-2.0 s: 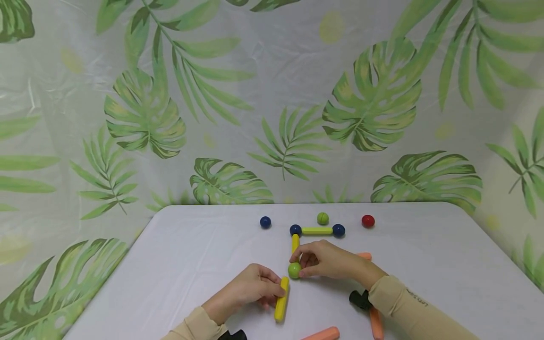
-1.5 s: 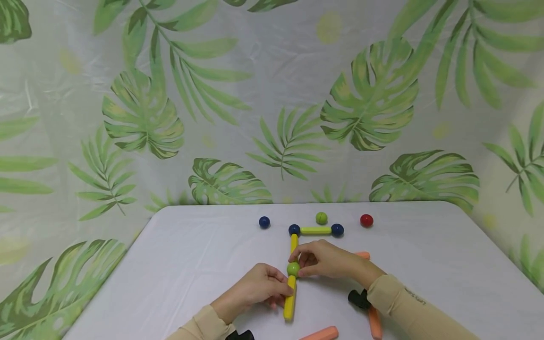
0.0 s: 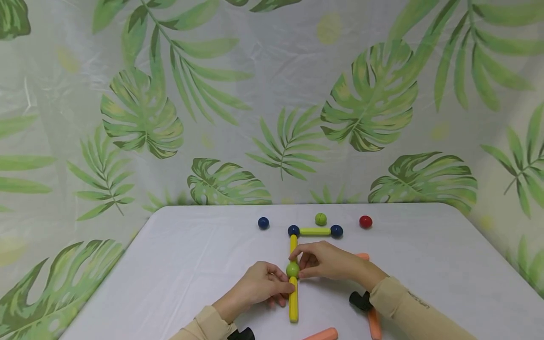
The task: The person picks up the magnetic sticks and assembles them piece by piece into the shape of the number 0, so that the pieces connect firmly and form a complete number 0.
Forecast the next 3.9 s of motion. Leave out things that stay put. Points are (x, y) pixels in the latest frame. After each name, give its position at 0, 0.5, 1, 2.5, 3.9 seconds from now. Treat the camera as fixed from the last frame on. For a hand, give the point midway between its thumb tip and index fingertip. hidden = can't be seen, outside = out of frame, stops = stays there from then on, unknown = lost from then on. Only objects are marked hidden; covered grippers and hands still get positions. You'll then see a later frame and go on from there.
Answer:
orange magnetic stick: (319, 337) (319, 337) (319, 337) (331, 338) (317, 333)
left hand: (295, 285) (289, 275) (290, 267) (299, 267) (298, 268)
right hand: (298, 267) (313, 270) (325, 316) (342, 333) (323, 218)

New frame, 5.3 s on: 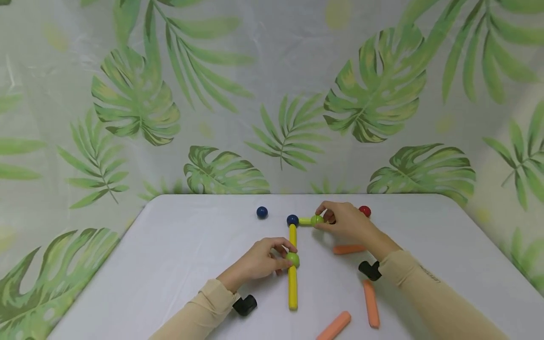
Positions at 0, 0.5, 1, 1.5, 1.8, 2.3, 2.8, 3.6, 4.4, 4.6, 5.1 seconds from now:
green magnetic ball: (317, 221) (315, 260) (308, 296) (303, 314) (301, 319) (299, 322) (297, 320) stops
orange magnetic stick: (333, 329) (333, 329) (333, 329) (333, 329) (333, 329) (333, 329) (333, 329) (333, 329) (333, 329) outside (344, 339)
left hand: (298, 258) (298, 257) (298, 257) (298, 257) (299, 257) (299, 257) (299, 257) (299, 257) (298, 290) (302, 306) (305, 320)
right hand: (319, 222) (317, 261) (311, 297) (305, 313) (304, 320) (302, 322) (301, 320) (300, 318) (337, 316) (344, 320) (346, 322)

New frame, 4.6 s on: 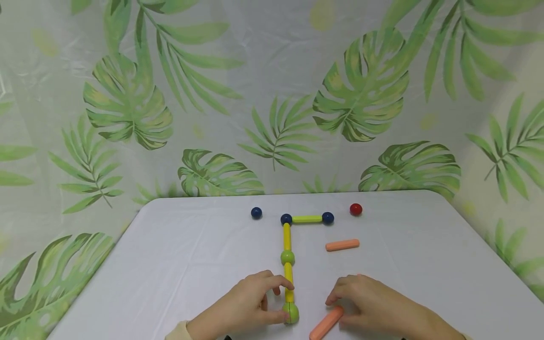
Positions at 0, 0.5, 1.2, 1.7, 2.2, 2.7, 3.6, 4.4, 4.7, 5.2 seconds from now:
orange magnetic stick: (326, 324) (329, 325) (324, 317) (321, 318) (318, 314) stops
left hand: (296, 301) (299, 315) (295, 315) stops
right hand: (337, 314) (338, 316) (337, 319) (334, 320) (333, 317) (343, 299) (361, 282) (299, 225) (274, 214) (260, 210)

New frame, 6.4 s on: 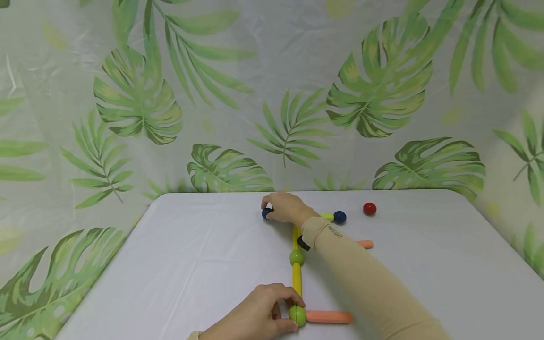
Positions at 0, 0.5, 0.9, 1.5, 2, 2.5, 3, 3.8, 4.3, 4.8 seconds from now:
blue magnetic ball: (268, 213) (286, 207) (309, 213) (348, 240) (362, 280) (363, 304) (361, 315) stops
left hand: (305, 317) (306, 317) (306, 316) (306, 316) (307, 316) (306, 316) (305, 315) (305, 315) (308, 309) (321, 310)
right hand: (268, 213) (287, 207) (310, 213) (347, 241) (362, 280) (365, 306) (363, 315) (364, 316) (373, 298) (385, 280)

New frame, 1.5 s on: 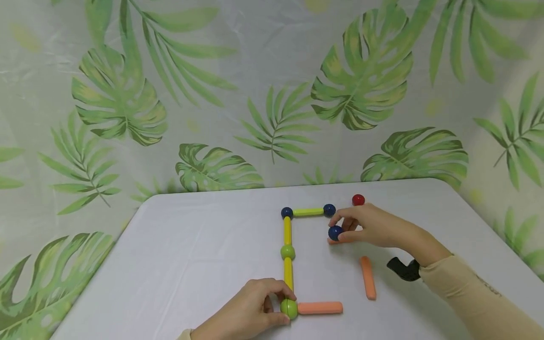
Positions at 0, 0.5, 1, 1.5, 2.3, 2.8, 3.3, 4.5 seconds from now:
blue magnetic ball: (336, 233) (350, 271) (352, 295) (350, 305) stops
left hand: (297, 310) (297, 309) (296, 309) (296, 308) (295, 309) (298, 303) (311, 303) (315, 310)
right hand: (335, 234) (350, 271) (353, 296) (352, 305) (353, 306) (361, 288) (372, 270) (367, 275)

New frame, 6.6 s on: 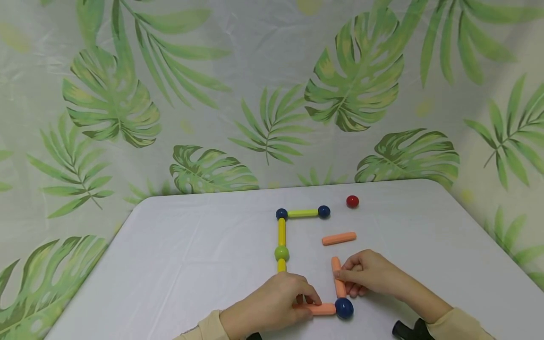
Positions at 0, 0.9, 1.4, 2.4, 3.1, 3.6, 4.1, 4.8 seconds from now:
orange magnetic stick: (339, 238) (339, 238) (339, 239) (357, 236) stops
left hand: (320, 308) (335, 303) (347, 305) (352, 308) (351, 308) (351, 307) (349, 307) (346, 306)
right hand: (341, 276) (349, 240) (346, 238) (365, 240) (363, 210) (356, 198) stops

